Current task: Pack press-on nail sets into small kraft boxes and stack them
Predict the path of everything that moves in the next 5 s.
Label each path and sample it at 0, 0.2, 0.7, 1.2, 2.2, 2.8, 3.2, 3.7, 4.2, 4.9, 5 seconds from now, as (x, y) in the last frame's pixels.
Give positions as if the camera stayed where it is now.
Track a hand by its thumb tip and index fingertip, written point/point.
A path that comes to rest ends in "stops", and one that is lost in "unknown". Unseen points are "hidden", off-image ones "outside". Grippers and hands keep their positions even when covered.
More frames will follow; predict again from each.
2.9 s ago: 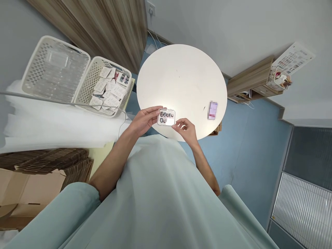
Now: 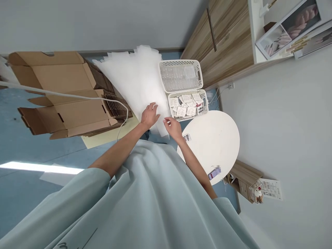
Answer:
clear case of dark press-on nails: (187, 138) (187, 138) (187, 138) (187, 138) (187, 138) (187, 138) (187, 138) (187, 138) (185, 140) (183, 156) (183, 156)
white foam wrapping sheet: hidden hidden (159, 102) (197, 128) (219, 156) (212, 150) (208, 146) (199, 144) (196, 146) (196, 150) (195, 150)
left hand: (158, 114)/(159, 106) (157, 113)/(159, 110) (162, 119)/(166, 120) (197, 135)/(191, 125) (218, 169)/(214, 161) (210, 153)/(206, 149) (206, 141)/(203, 137) (192, 138)/(193, 134) (181, 141)/(187, 138) (180, 156)/(186, 154) (179, 156)/(185, 154)
right hand: (164, 121)/(163, 119) (165, 121)/(164, 119) (164, 111)/(167, 111) (206, 142)/(201, 141) (214, 165)/(211, 164) (216, 159)/(211, 158) (212, 155)/(209, 155) (207, 151)/(205, 152) (203, 155)/(204, 155) (192, 163)/(193, 164) (188, 164)/(190, 165)

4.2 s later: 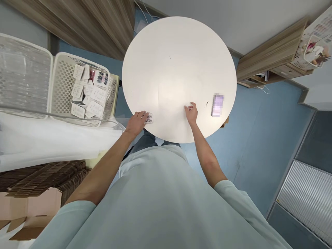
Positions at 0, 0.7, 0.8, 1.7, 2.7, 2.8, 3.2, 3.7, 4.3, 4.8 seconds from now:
clear case of dark press-on nails: (148, 118) (166, 131) (166, 130) (164, 130) (166, 131) (166, 131) (166, 131) (165, 131) (164, 131) (164, 129)
left hand: (145, 124)/(150, 114) (163, 135)/(169, 126) (163, 135)/(168, 126) (164, 132)/(166, 124) (174, 122)/(176, 113) (174, 122)/(176, 113) (182, 120)/(176, 113) (169, 124)/(165, 126) (160, 126)/(160, 129) (159, 124)/(159, 126)
right hand: (185, 106)/(189, 103) (184, 125)/(187, 122) (182, 129)/(186, 127) (168, 136)/(167, 137) (182, 134)/(182, 135) (183, 134)/(182, 135) (175, 134)/(174, 135) (162, 135)/(161, 135) (167, 131)/(168, 132) (168, 129)/(170, 130)

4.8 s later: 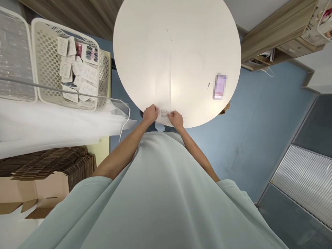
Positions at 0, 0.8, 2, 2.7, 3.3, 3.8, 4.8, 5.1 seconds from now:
white foam wrapping sheet: (163, 91) (162, 93) (161, 93) (159, 89) (158, 87) (161, 100) (159, 90) (160, 93)
left hand: (158, 109)/(158, 110) (168, 120)/(169, 112) (166, 119)/(166, 109) (158, 104)/(157, 104) (158, 102)/(162, 95) (165, 119)/(162, 107) (157, 104)/(159, 94) (159, 109)/(161, 98)
right hand: (168, 114)/(170, 114) (168, 112)/(170, 113) (174, 114)/(166, 108) (167, 103)/(168, 103) (167, 102)/(161, 96) (166, 117)/(165, 109) (165, 102)/(161, 94) (165, 109)/(161, 100)

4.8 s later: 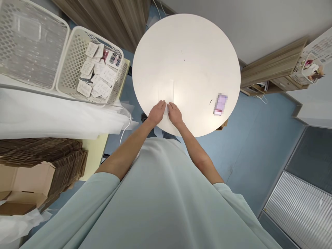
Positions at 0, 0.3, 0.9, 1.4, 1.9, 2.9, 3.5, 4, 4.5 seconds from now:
white foam wrapping sheet: (166, 99) (166, 102) (165, 108) (164, 105) (163, 113) (166, 110) (154, 112) stops
left hand: (162, 111)/(165, 103) (162, 116)/(166, 106) (164, 119)/(161, 115) (162, 111)/(159, 113) (152, 117)/(152, 114) (162, 116)/(162, 111) (151, 118)/(152, 113) (140, 125)/(142, 121) (92, 148)/(94, 141)
right hand: (170, 110)/(167, 103) (168, 117)/(166, 108) (168, 118)/(169, 114) (169, 110)/(168, 105) (161, 119)/(165, 115) (169, 113)/(170, 113) (161, 117)/(161, 116) (165, 122)/(164, 122) (125, 144)/(129, 140)

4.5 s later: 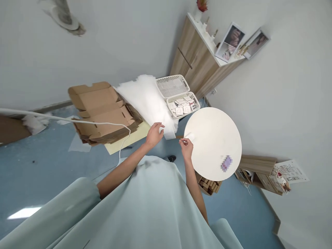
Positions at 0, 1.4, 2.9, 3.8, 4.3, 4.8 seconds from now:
small kraft cardboard box: (99, 112) (101, 110) (216, 141) (206, 147) stops
left hand: (162, 130)/(164, 127) (116, 128)/(124, 127) (199, 153)/(206, 154) (190, 150)/(194, 150) (191, 150)/(194, 148) (192, 151)/(196, 144)
right hand: (180, 140)/(180, 140) (132, 134)/(130, 129) (218, 158)/(214, 159) (211, 156)/(214, 154) (201, 154)/(210, 149) (197, 159)/(208, 151)

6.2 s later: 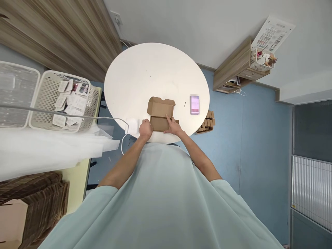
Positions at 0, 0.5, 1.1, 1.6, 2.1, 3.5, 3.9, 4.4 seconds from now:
white foam wrapping sheet: (133, 126) (133, 126) (133, 126) (133, 126) (133, 126) (135, 124) (148, 122) (163, 125)
left hand: (149, 126)/(149, 122) (156, 133)/(153, 116) (156, 132)/(155, 117) (156, 132)/(155, 117) (157, 132)/(155, 117) (140, 123)/(130, 123) (147, 123)/(142, 124) (161, 125)/(158, 124)
right hand: (163, 133)/(166, 114) (164, 133)/(165, 114) (175, 124)/(178, 116) (176, 127)/(176, 128) (174, 125)/(173, 127) (176, 123)/(177, 126) (171, 123)/(173, 125) (166, 125)/(169, 125)

